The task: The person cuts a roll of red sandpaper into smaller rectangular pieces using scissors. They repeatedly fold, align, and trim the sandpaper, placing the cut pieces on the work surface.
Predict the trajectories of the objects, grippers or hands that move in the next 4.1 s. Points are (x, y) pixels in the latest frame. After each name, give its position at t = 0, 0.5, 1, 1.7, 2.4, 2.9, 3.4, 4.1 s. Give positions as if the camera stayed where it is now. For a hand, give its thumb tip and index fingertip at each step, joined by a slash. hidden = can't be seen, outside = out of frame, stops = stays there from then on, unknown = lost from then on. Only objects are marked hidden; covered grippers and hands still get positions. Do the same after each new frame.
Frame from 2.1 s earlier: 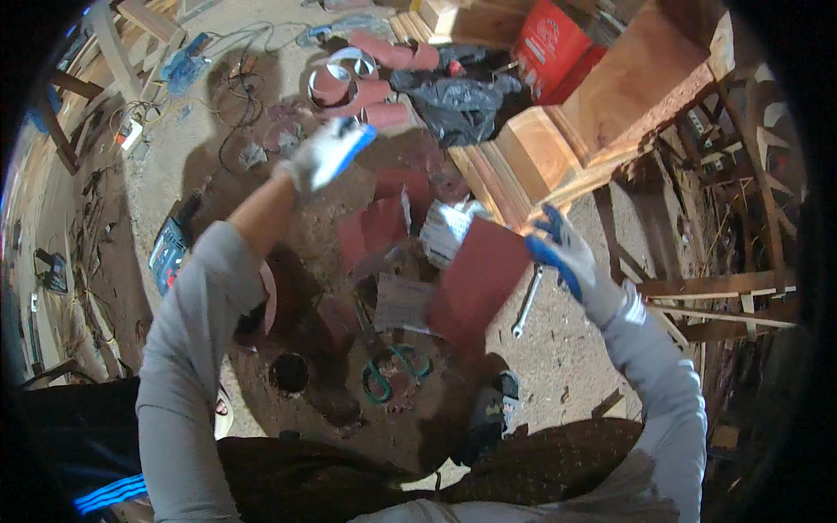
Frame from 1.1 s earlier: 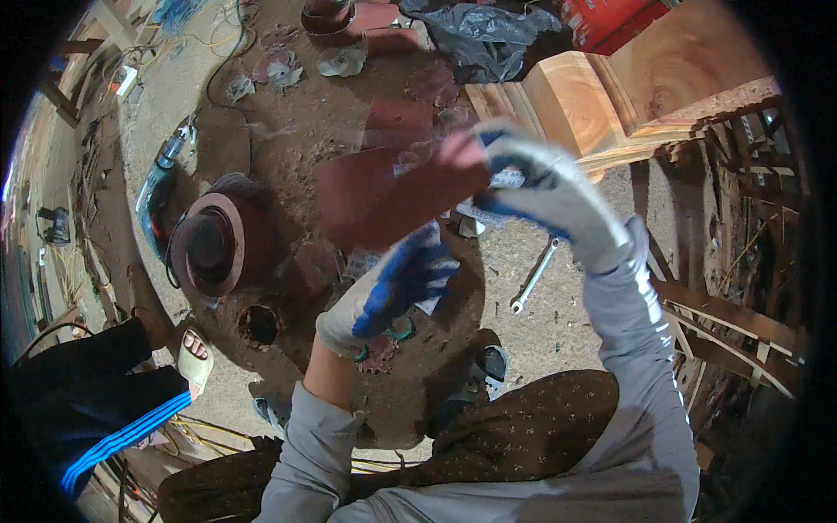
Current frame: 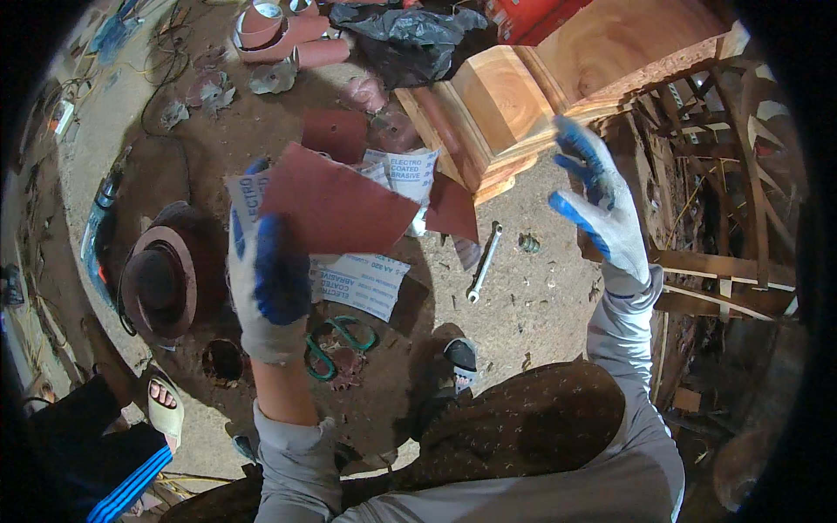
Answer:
green-handled scissors: (332, 337) (332, 337) (332, 337) (332, 337) (332, 337) (332, 337) (332, 337) (333, 313)
stack of red sandpaper sheets: (330, 207) (46, 389) (311, 185) (361, 207) (355, 198) (344, 182) (179, 183) (68, 264)
single red sandpaper piece: (452, 213) (421, 218) (404, 256) stops
left hand: (257, 227)/(267, 184) (61, 315)/(49, 284) (255, 223)/(251, 192) (318, 207)/(327, 194) (299, 216)/(308, 202) (346, 242)/(355, 219) (217, 244)/(211, 215) (127, 293)/(93, 280)
right hand: (554, 196)/(567, 123) (419, 253)/(408, 237) (473, 175)/(469, 118) (422, 194)/(425, 191) (389, 247)/(376, 228) (393, 220)/(384, 191) (336, 286)/(322, 239) (368, 306)/(344, 276)

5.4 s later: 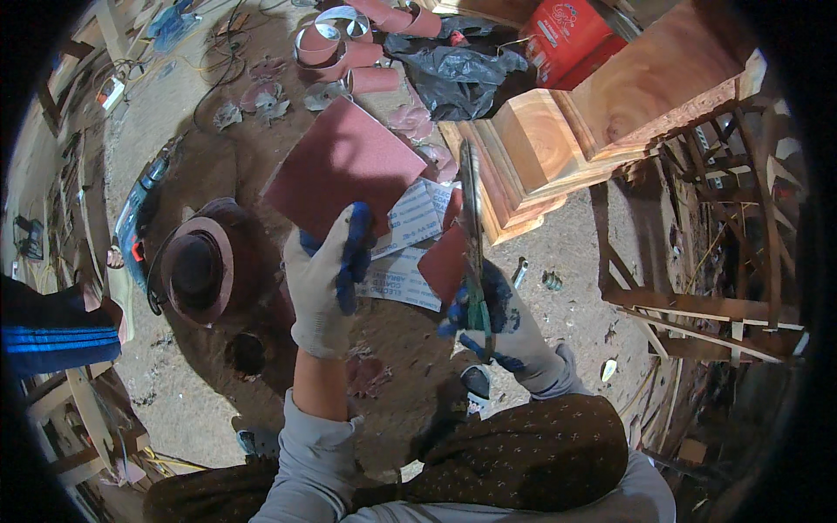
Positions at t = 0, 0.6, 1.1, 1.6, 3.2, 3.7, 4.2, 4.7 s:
green-handled scissors: (475, 261) (439, 261) (441, 253) (459, 262) (442, 301) (444, 290) (448, 277) (455, 262)
stack of red sandpaper sheets: (344, 170) (380, 175) (384, 182) (404, 189) (419, 210) (414, 206) (397, 176) (399, 192)
left hand: (346, 219)/(347, 205) (388, 227)/(390, 213) (405, 230)/(403, 217) (421, 233)/(428, 225) (387, 250)/(392, 233) (394, 246)/(400, 230) (387, 222)/(391, 214) (410, 245)/(411, 245)
right hand: (468, 337)/(470, 262) (424, 305)/(420, 255) (431, 298)/(425, 262) (441, 293)/(438, 260) (442, 333)/(434, 311) (447, 325)/(435, 303) (443, 316)/(438, 270) (445, 294)/(438, 263)

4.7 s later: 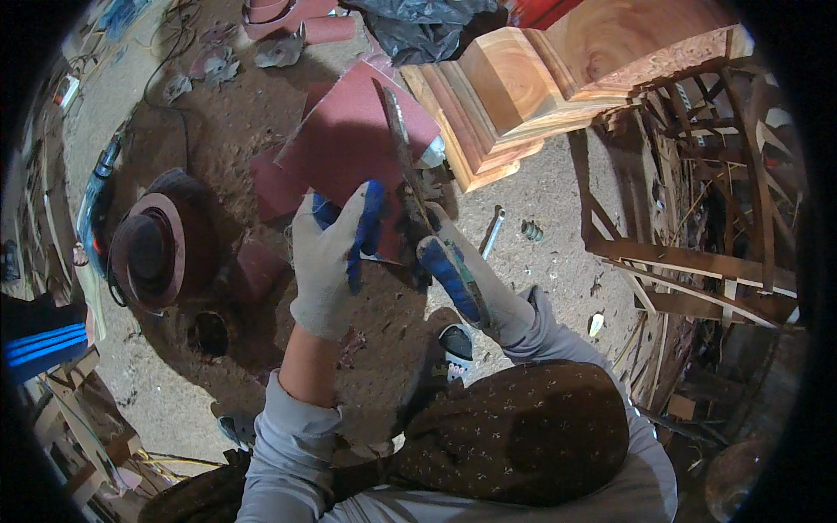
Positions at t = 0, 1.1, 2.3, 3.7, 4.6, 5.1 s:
green-handled scissors: (416, 203) (392, 245) (434, 333) (435, 324) stops
stack of red sandpaper sheets: (356, 136) (341, 184) (253, 276) (241, 262) stops
stack of red sandpaper sheets: (272, 186) (272, 186) (272, 186) (294, 181) (392, 181) (410, 176)
left hand: (364, 189)/(367, 190) (333, 208)/(337, 203) (233, 311)/(242, 245) unknown
right hand: (410, 244)/(402, 210) (418, 269)/(394, 266) (431, 345)/(427, 298) (257, 157)/(265, 144) (451, 192)/(454, 170) (458, 172)/(459, 133)

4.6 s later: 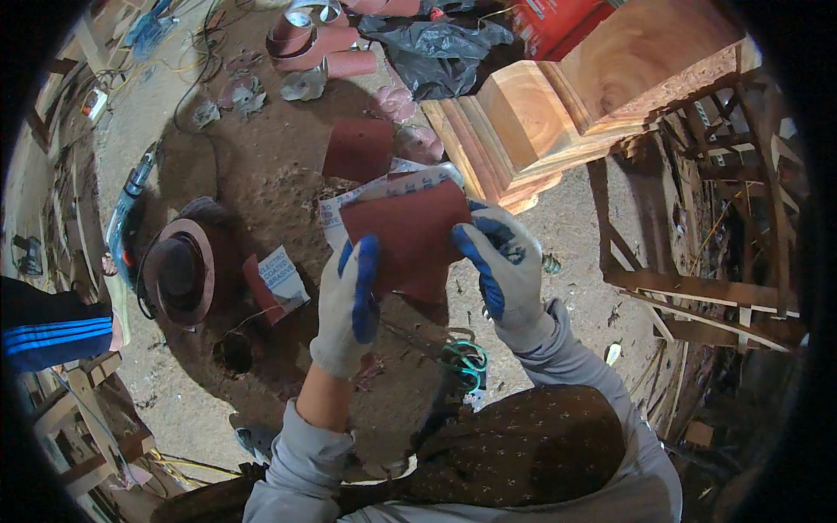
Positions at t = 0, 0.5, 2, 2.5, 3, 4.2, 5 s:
green-handled scissors: (447, 356) (447, 356) (458, 308) (432, 270) (436, 269) (442, 288) (431, 295)
stack of red sandpaper sheets: (403, 233) (414, 234) hidden (364, 212) (372, 221) (380, 205) (389, 233)
left hand: (369, 247)/(377, 225) (397, 259)/(400, 229) unknown
right hand: (462, 236)/(465, 214) (466, 220)/(467, 183) (451, 348)/(445, 304) (419, 307)/(421, 274) (421, 297)/(423, 279) (443, 329)/(437, 286) (430, 332)/(431, 309)

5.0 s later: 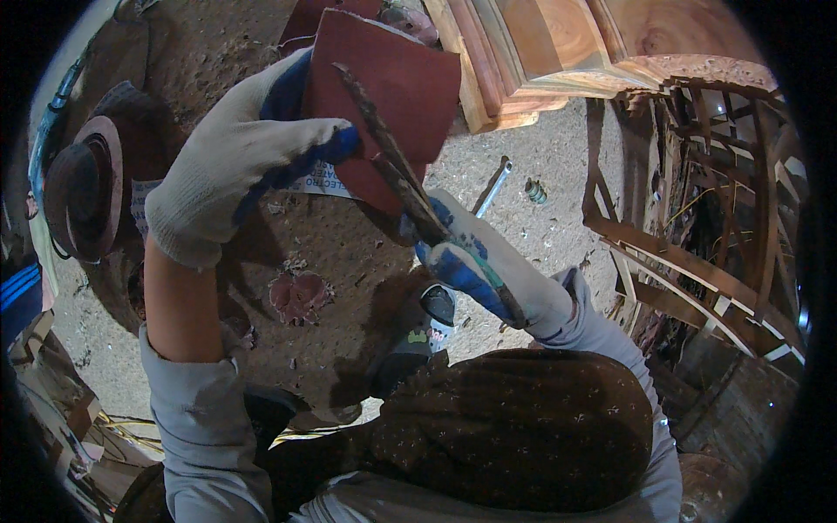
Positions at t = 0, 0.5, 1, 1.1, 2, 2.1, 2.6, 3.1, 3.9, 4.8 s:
green-handled scissors: (418, 203) (423, 203) (429, 199) (431, 199) (433, 193) (432, 192) (436, 192) (439, 196) (443, 193) (443, 188)
stack of red sandpaper sheets: (382, 89) (390, 93) (392, 87) (395, 84) (392, 75) (381, 69) (393, 75) (400, 80) (407, 81) (409, 77)
left hand: (349, 126)/(360, 65) (353, 129)/(361, 75) (350, 126)/(358, 67) (352, 121)/(360, 64) (343, 114)/(349, 59) (339, 106)/(348, 54) (347, 116)/(352, 57) (363, 120)/(360, 57) (373, 123)/(371, 64) (377, 115)/(373, 65)
right hand: (416, 257)/(413, 223) (429, 255)/(410, 212) (447, 251)/(411, 203) (446, 254)/(413, 203) (455, 256)/(420, 213) (458, 254)/(423, 217) (462, 250)/(428, 220) (461, 259)/(427, 206) (450, 259)/(430, 208) (452, 252)/(425, 193)

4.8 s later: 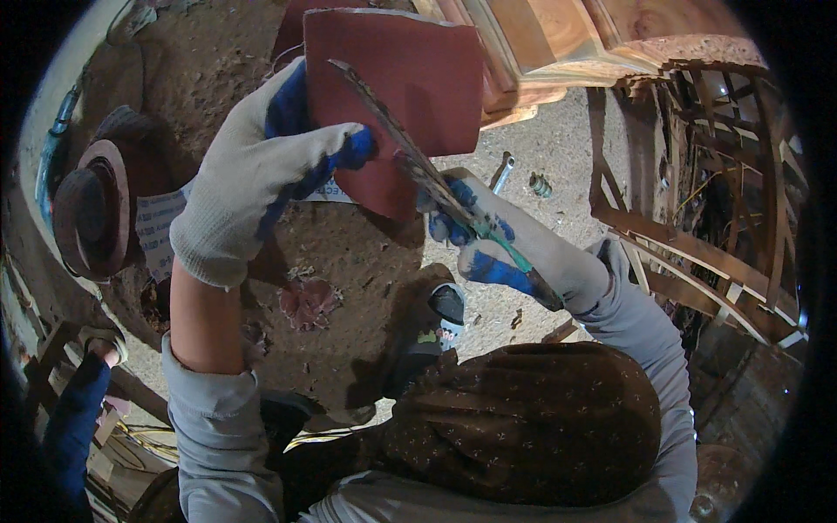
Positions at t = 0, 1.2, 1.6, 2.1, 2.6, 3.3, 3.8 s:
green-handled scissors: (437, 191) (445, 202) (502, 162) (486, 144) (421, 182) (421, 183) (421, 175)
stack of red sandpaper sheets: (392, 84) (344, 55) (350, 34) (326, 18) (351, 41) (372, 68) (376, 60)
left hand: (361, 125)/(358, 74) (326, 102)/(325, 58) (347, 95)/(325, 45) (308, 83)/(291, 36) (321, 113)/(311, 42) (337, 135)/(336, 66) (344, 127)/(345, 67)
right hand: (448, 255)/(421, 197) (456, 253)/(435, 208) (459, 201)/(462, 156) (466, 201)/(455, 158) (430, 253)/(420, 207) (441, 228)/(403, 205) (440, 229)/(404, 194)

